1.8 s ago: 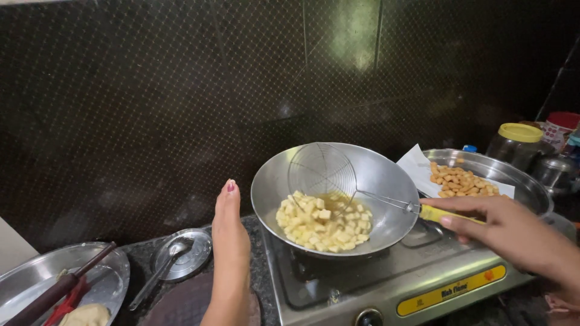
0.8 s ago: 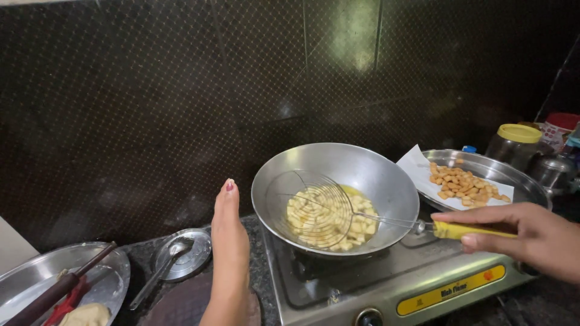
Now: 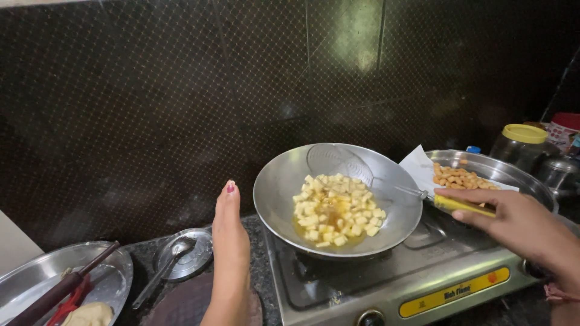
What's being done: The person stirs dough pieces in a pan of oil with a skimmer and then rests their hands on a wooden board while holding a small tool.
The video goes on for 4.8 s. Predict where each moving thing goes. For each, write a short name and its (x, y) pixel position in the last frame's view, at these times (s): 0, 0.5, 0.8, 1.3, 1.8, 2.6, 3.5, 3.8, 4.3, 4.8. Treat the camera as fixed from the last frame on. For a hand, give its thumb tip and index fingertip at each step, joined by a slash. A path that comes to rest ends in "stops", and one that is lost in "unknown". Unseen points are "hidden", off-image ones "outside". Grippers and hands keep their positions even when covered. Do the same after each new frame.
wire skimmer with yellow handle: (394, 187) (389, 198) (371, 213) (398, 176) (393, 176) (376, 167) (273, 180) (217, 200) (193, 257) (201, 268)
left hand: (229, 190)/(231, 182) (230, 190)/(231, 183) (229, 191)/(232, 183) (230, 192)/(229, 184) (227, 191)/(230, 183) (212, 197)/(216, 188) (179, 210)/(166, 196) (179, 226)/(151, 214) (205, 274)/(172, 273) (230, 294)/(205, 280)
right hand: (454, 218)/(441, 194) (444, 226)/(436, 210) (436, 238)/(422, 220) (458, 214)/(451, 193) (448, 218)/(441, 194) (437, 213)/(427, 189) (335, 247)/(311, 210) (263, 282)/(245, 242) outside/(219, 297) outside/(211, 306)

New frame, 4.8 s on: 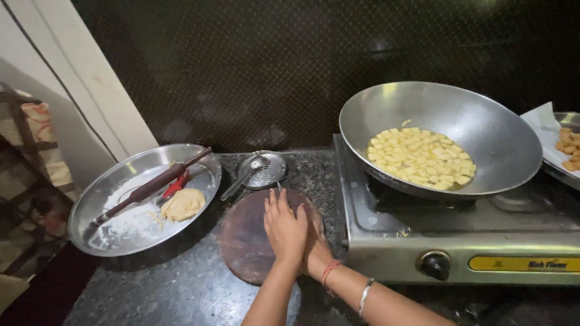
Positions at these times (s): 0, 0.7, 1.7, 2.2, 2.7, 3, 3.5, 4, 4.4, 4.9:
wire skimmer with yellow handle: (276, 183) (290, 169) stops
left hand: (301, 207)/(281, 190) (333, 137)/(315, 118) (451, 100)/(425, 56) (464, 105)/(440, 60) (470, 110)/(451, 53) (475, 109)/(450, 60) (480, 120)/(456, 66) (480, 116)/(460, 57) (483, 112)/(460, 55) (408, 77)/(389, 58)
right hand: (280, 251)/(283, 212) (350, 201)/(340, 179) (450, 81)/(429, 56) (462, 84)/(440, 64) (466, 88)/(448, 66) (473, 87)/(447, 66) (489, 83)/(460, 59) (487, 87)/(459, 54) (490, 84)/(464, 53) (523, 74)/(482, 65)

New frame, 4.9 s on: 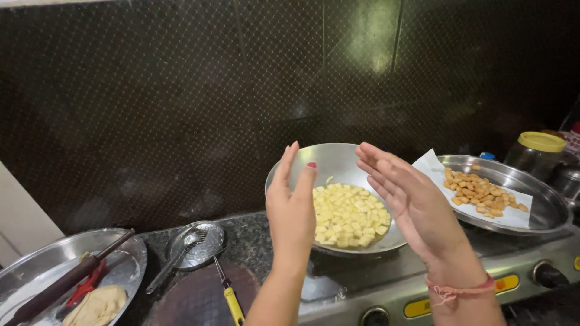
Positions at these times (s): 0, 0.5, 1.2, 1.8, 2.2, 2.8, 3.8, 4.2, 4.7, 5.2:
wire skimmer with yellow handle: (216, 260) (216, 260) (249, 228) (223, 240) stops
left hand: (310, 166)/(294, 146) (259, 173)/(254, 155) (253, 239)/(248, 233) (261, 259)/(246, 244) (255, 265)/(240, 250) (255, 274)/(240, 256) (254, 278)/(239, 261) stops
right hand: (394, 162)/(368, 149) (274, 182)/(269, 163) (260, 239)/(263, 239) (264, 272)/(274, 245) (259, 271)/(264, 247) (259, 280)/(265, 256) (256, 285)/(263, 262) stops

